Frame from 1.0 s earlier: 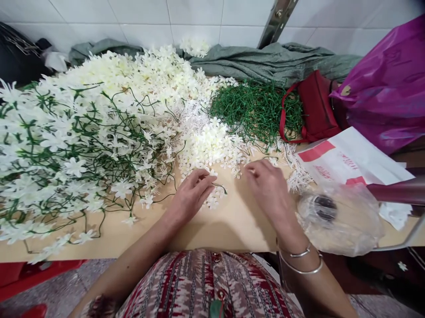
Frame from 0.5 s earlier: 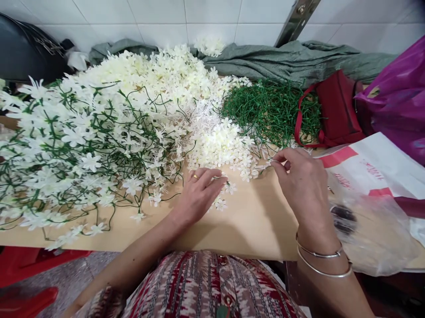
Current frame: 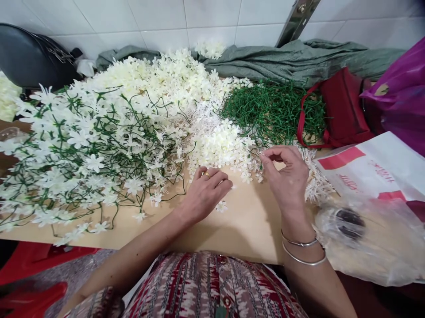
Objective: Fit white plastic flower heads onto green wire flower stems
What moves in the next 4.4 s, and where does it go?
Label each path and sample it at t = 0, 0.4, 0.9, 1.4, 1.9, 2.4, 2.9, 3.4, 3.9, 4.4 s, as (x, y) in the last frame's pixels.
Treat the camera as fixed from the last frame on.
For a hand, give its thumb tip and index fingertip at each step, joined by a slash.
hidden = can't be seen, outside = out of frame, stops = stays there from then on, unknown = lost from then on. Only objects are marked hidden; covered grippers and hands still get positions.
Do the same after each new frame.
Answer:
branched green wire stem: (222, 185) (225, 191) (225, 191) (225, 191) (231, 197) (221, 167) (225, 171) stops
white plastic flower head: hidden (231, 159) (241, 162) (245, 163) (256, 158) (243, 165) (238, 169) (234, 171) (239, 169) (238, 171)
thin white plastic stamen: (257, 155) (255, 157) (246, 162) (251, 159) hidden hidden hidden hidden hidden hidden
left hand: (230, 185)/(227, 187) (231, 162)/(230, 163) (241, 164)/(240, 165) (243, 174)/(246, 165) (231, 197)/(230, 196) (225, 168)/(224, 165) (232, 176)/(231, 172) (229, 174)/(227, 173) stops
right hand: (264, 156)/(263, 157) (256, 158)/(261, 159) (244, 165)/(248, 167) (244, 166)/(246, 158) (254, 158)/(260, 161) (239, 167)/(244, 167) (236, 170)/(238, 171) stops

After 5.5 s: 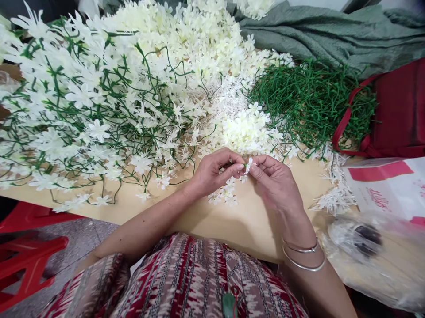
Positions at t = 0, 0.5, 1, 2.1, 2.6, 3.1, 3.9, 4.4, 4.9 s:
branched green wire stem: (242, 166) (241, 168) (241, 170) (242, 166) (243, 166) (241, 166) (230, 163) (229, 190) (201, 170)
white plastic flower head: (248, 165) (246, 167) (247, 170) (248, 165) (251, 165) (248, 166) (225, 135) (237, 216) (173, 188)
left hand: (247, 168)/(244, 170) (246, 170)/(242, 172) (246, 171)/(243, 171) (248, 167)/(243, 169) (247, 167)/(244, 170) (245, 166)/(242, 170) (220, 143)/(221, 143) (249, 175)/(248, 163) (219, 159)/(221, 157)
right hand: (247, 165)/(247, 168) (245, 168)/(247, 168) (246, 169)/(249, 172) (244, 166)/(249, 165) (247, 166)/(250, 166) (242, 166)/(248, 168) (244, 169)/(251, 154) (246, 170)/(252, 170) (218, 212)/(216, 201)

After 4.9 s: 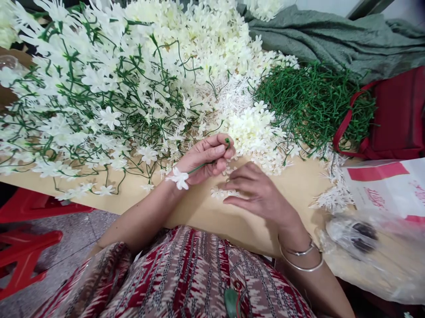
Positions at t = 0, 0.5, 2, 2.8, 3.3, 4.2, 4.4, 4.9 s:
branched green wire stem: (207, 162) (236, 196) (235, 182) stops
white plastic flower head: (179, 178) (218, 220) (218, 207) stops
white plastic flower head: hidden hidden (249, 166) (244, 160) (246, 156) (248, 162) (248, 163) (253, 161)
thin white plastic stamen: hidden hidden hidden (293, 153) (302, 161) (254, 160) (256, 159) hidden
left hand: (228, 149)/(228, 149) (258, 208)/(258, 207) (249, 166)/(250, 164) (250, 163)/(244, 161) (251, 157)/(247, 158) (247, 164)/(254, 159) (245, 165)/(256, 160) (248, 167)/(254, 162)
right hand: (222, 204)/(220, 193) (241, 163)/(236, 158) (266, 173)/(265, 172) (290, 156)/(295, 153) (310, 165)/(305, 160) (248, 167)/(251, 172) (249, 164)/(252, 169) (253, 163)/(255, 164)

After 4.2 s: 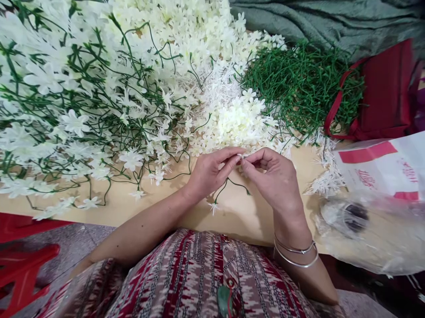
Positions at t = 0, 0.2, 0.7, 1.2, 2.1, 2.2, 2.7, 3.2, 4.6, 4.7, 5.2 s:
branched green wire stem: (228, 179) (228, 179) (228, 179) (228, 179) (228, 179) (228, 179) (228, 179) (228, 179) (249, 188) (251, 174) (224, 169)
white plastic flower head: (214, 208) (214, 208) (214, 208) (214, 208) (214, 208) (214, 208) (214, 208) (214, 208) (220, 209) (217, 203) (227, 192)
white plastic flower head: (240, 157) (241, 158) (245, 156) (248, 158) (239, 150) (237, 149) (244, 155) (248, 156) (277, 150) (280, 151) (256, 161)
left hand: (240, 159)/(247, 153) (238, 161)/(249, 154) (241, 163)/(247, 158) (244, 164)/(246, 159) (238, 150)/(232, 152) (237, 149)/(231, 152) (244, 159)/(242, 156) (246, 164)/(245, 161) (250, 185)/(245, 186) (250, 174)/(247, 176) (241, 157)/(241, 157)
right hand: (242, 162)/(245, 167) (242, 160)/(246, 164) (246, 158)/(248, 160) (247, 160)/(253, 160) (245, 157)/(247, 159) (243, 158)/(245, 160) (240, 158)/(254, 158) (246, 158)/(250, 157) (273, 149)/(276, 151) (274, 149)/(277, 152) (255, 161)/(259, 158)

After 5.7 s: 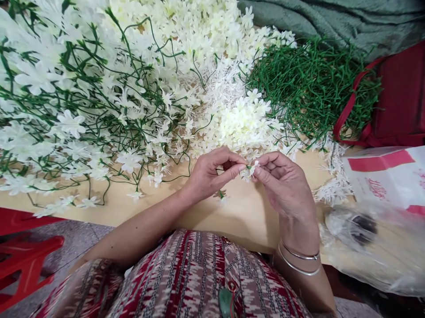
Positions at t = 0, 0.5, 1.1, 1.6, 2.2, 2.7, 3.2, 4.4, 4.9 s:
white plastic flower head: (224, 200) (225, 202) (228, 196) (228, 197) (230, 198) (234, 193) (227, 201) hidden hidden
white plastic flower head: (253, 168) (250, 165) (248, 160) (246, 162) (249, 163) (242, 155) (237, 156) hidden hidden
left hand: (247, 168)/(246, 169) (249, 169)/(242, 172) (247, 161)/(238, 166) (245, 162)/(239, 167) (248, 163)/(241, 167) (241, 156)/(236, 159) (236, 156)/(232, 163) (257, 233)/(266, 220) (268, 211)/(274, 182)
right hand: (251, 170)/(256, 166) (246, 166)/(251, 164) (246, 161)/(253, 161) (244, 163)/(251, 164) (248, 164)/(252, 160) (245, 165)/(243, 158) (236, 170)/(240, 161) (326, 146)/(318, 145) (346, 149)/(351, 145)

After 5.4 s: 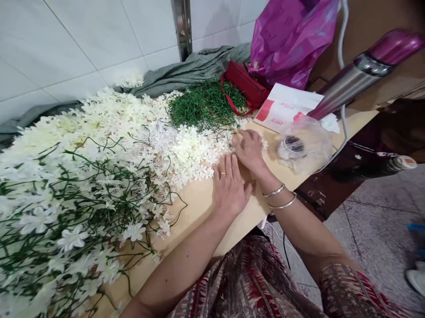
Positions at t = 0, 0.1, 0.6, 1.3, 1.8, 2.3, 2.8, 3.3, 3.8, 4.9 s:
green wire stem: hidden hidden hidden (206, 143) (217, 136) (210, 139) (208, 148) (211, 149) (215, 154) (208, 164)
small white plastic flower piece: hidden hidden hidden hidden hidden hidden hidden (219, 134) (215, 135) (203, 154)
left hand: (248, 179)/(234, 155) (243, 179)/(230, 152) (243, 178)/(230, 154) (218, 166)/(209, 144) (208, 157)/(201, 142) (205, 158)/(202, 146) (203, 156)/(203, 151) (206, 158)/(209, 152) (210, 157)/(212, 156) (200, 155)/(200, 155)
right hand: (234, 140)/(237, 132) (229, 145)/(225, 139) (231, 143)/(234, 132) (209, 146)/(204, 142) (217, 131)/(217, 130) (212, 139)/(211, 135) (212, 143)/(209, 141) (219, 129)/(220, 129) (217, 134)/(218, 134) (209, 157)/(212, 156)

